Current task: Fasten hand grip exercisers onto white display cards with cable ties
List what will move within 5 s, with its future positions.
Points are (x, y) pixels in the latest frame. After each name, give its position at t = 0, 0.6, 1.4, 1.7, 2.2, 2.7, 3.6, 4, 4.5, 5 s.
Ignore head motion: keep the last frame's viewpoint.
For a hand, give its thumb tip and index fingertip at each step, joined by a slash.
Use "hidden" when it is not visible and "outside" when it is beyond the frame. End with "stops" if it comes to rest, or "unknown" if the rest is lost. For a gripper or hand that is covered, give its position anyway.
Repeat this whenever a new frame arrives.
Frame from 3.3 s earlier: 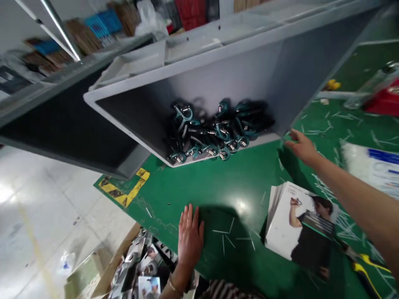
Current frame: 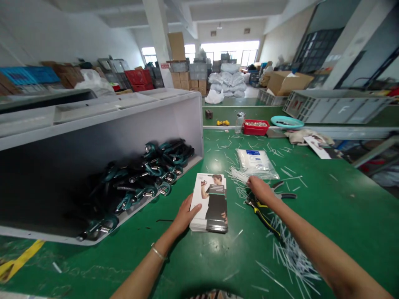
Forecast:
white printed display card: (207, 202) (206, 203) (192, 202) (188, 203) (189, 199) (190, 200) (192, 201) (192, 202) (187, 201) (201, 197)
white cable tie: hidden (247, 181) (243, 177) (217, 182) (214, 192) (211, 197) (201, 199) (201, 200) (193, 200) hidden
right hand: (249, 184)/(249, 184) (250, 187)/(251, 188) (241, 177)/(242, 179) (216, 184)/(217, 186) (204, 191)/(206, 192) (201, 196)/(200, 195) (198, 200)/(196, 200) (199, 201)/(196, 201) (193, 201)/(191, 203) (251, 177)/(250, 181)

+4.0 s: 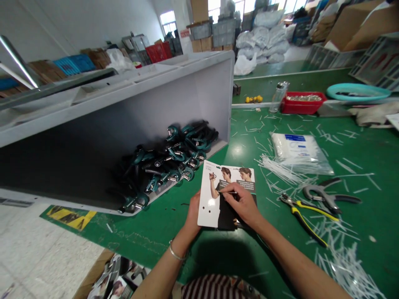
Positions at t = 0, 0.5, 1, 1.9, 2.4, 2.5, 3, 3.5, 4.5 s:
white printed display card: (218, 196) (213, 196) (227, 192) (230, 193) (230, 194) (231, 193) (235, 196) (237, 198) (228, 200)
white cable tie: (227, 193) (218, 192) hidden hidden hidden hidden hidden hidden hidden
white cable tie: hidden hidden (291, 170) (262, 171) (240, 163) (237, 165) (232, 164) (229, 169) (216, 180)
left hand: (215, 200)/(215, 199) (205, 190)/(210, 185) (223, 192)/(222, 184) (211, 182)/(210, 178) (215, 174)/(217, 172) (217, 175)/(219, 172) (215, 169)/(222, 172) (211, 194)/(217, 194) (206, 180)/(210, 178)
right hand: (225, 193)/(221, 193) (218, 193)/(216, 195) (290, 171)/(289, 175) (262, 185)/(261, 192) (235, 167)/(236, 169) (230, 167)/(230, 169) (224, 173)/(224, 174) (226, 175)/(227, 177) (215, 190)/(215, 188)

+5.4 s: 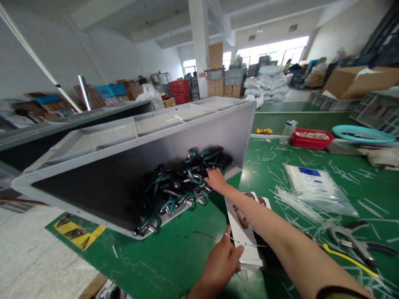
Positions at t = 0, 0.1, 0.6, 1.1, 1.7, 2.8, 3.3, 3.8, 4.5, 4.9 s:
white printed display card: (250, 232) (251, 232) (251, 232) (251, 232) (252, 229) (252, 230) (251, 231) (252, 227) (248, 226) (249, 223)
teal and black hand grip: (207, 172) (205, 170) (241, 216) (253, 226) (253, 226) (254, 227) (254, 227) (254, 225) (247, 222) (248, 220)
white cable tie: (247, 242) (247, 245) (247, 245) hidden hidden hidden hidden hidden (243, 241) (243, 234)
right hand: (206, 177)/(203, 173) (208, 174)/(207, 172) (264, 240)/(253, 229) (264, 232)/(264, 229) (255, 221)/(254, 223) (251, 223)/(253, 227) (252, 216)/(247, 209) (265, 221)/(258, 215) (249, 242)/(250, 246) (250, 236)/(252, 239)

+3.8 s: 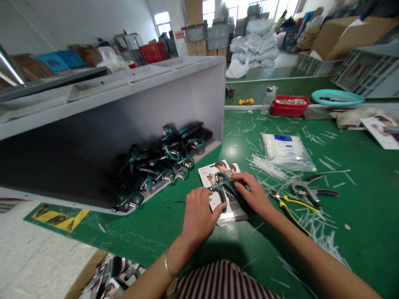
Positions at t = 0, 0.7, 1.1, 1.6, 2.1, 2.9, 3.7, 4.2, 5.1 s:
left hand: (229, 205)/(218, 196) (213, 205)/(211, 198) (206, 196)/(211, 195) (214, 197)/(216, 197) (214, 197)/(215, 198) (213, 199)/(214, 199) (215, 200)/(216, 201) (216, 202)/(215, 205) (211, 200)/(211, 196)
right hand: (235, 184)/(229, 180) (222, 203)/(223, 206) (223, 198)/(224, 200) (218, 200)/(218, 200) (221, 200)/(222, 202) (220, 202)/(223, 205) (219, 201)/(221, 205) (217, 202)/(219, 204) (228, 203)/(224, 206)

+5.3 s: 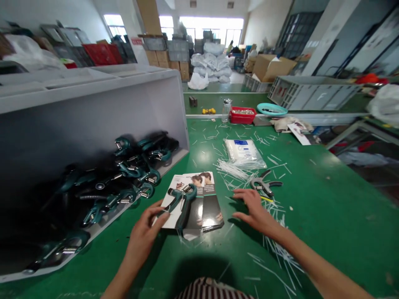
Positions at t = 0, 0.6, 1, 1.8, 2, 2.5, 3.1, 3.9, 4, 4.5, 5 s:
white printed display card: (181, 203) (194, 196) (191, 194) (186, 191) (177, 184) (176, 182) (117, 258) (112, 260) stops
white printed display card: (207, 203) (207, 203) (207, 203) (207, 203) (207, 203) (207, 203) (207, 203) (184, 195) (186, 195) (173, 198) (175, 200)
teal and black hand grip: (181, 202) (195, 196) (192, 193) (186, 189) (177, 182) (178, 180) (116, 260) (108, 263) stops
yellow-handled cutting pliers: (263, 199) (238, 204) (223, 197) (211, 212) (210, 210) (208, 210) (243, 210) stops
white cable tie: (167, 211) (188, 210) (187, 212) (183, 216) (184, 212) (188, 212) hidden hidden hidden hidden hidden
white cable tie: hidden hidden hidden hidden hidden hidden hidden (225, 168) (225, 167) (193, 184) (187, 194)
left hand: (166, 210)/(167, 206) (189, 198)/(187, 191) unknown
right hand: (233, 213)/(232, 199) (243, 210)/(241, 209) (230, 200)/(219, 185) (214, 216)/(209, 208) (211, 218)/(208, 202) (207, 217)/(205, 209) (241, 210)/(239, 195) (226, 167)/(228, 170) (226, 165)/(227, 169) (189, 185)/(189, 185) (181, 194)/(178, 195)

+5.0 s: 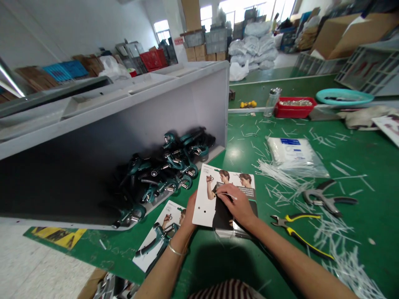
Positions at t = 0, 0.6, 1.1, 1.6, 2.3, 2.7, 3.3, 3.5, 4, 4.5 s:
white printed display card: (213, 198) (216, 200) (216, 204) (214, 205) (214, 203) (213, 203) (221, 204) (226, 201) (217, 194) (228, 210)
white cable tie: (227, 195) (226, 195) (225, 195) (224, 197) (219, 199) (219, 200) hidden hidden hidden hidden
white cable tie: hidden hidden hidden hidden hidden hidden (279, 177) (279, 178) (287, 178) (268, 187)
left hand: (211, 196)/(208, 193) (208, 207)/(214, 199) (206, 226)/(217, 218) (211, 213)/(210, 219) (208, 207)/(208, 210) (201, 200)/(204, 196) (217, 204)/(215, 195) (218, 200)/(216, 197) (202, 195)/(199, 188) (207, 191)/(207, 189)
right hand: (220, 194)/(217, 194) (221, 194)/(217, 195) (221, 194)/(218, 195) (220, 197)/(217, 197) (219, 201)/(214, 200) (216, 202)/(213, 202) (277, 184)/(276, 185) (283, 179)/(284, 182) (289, 179)/(289, 183) (271, 180)/(271, 184)

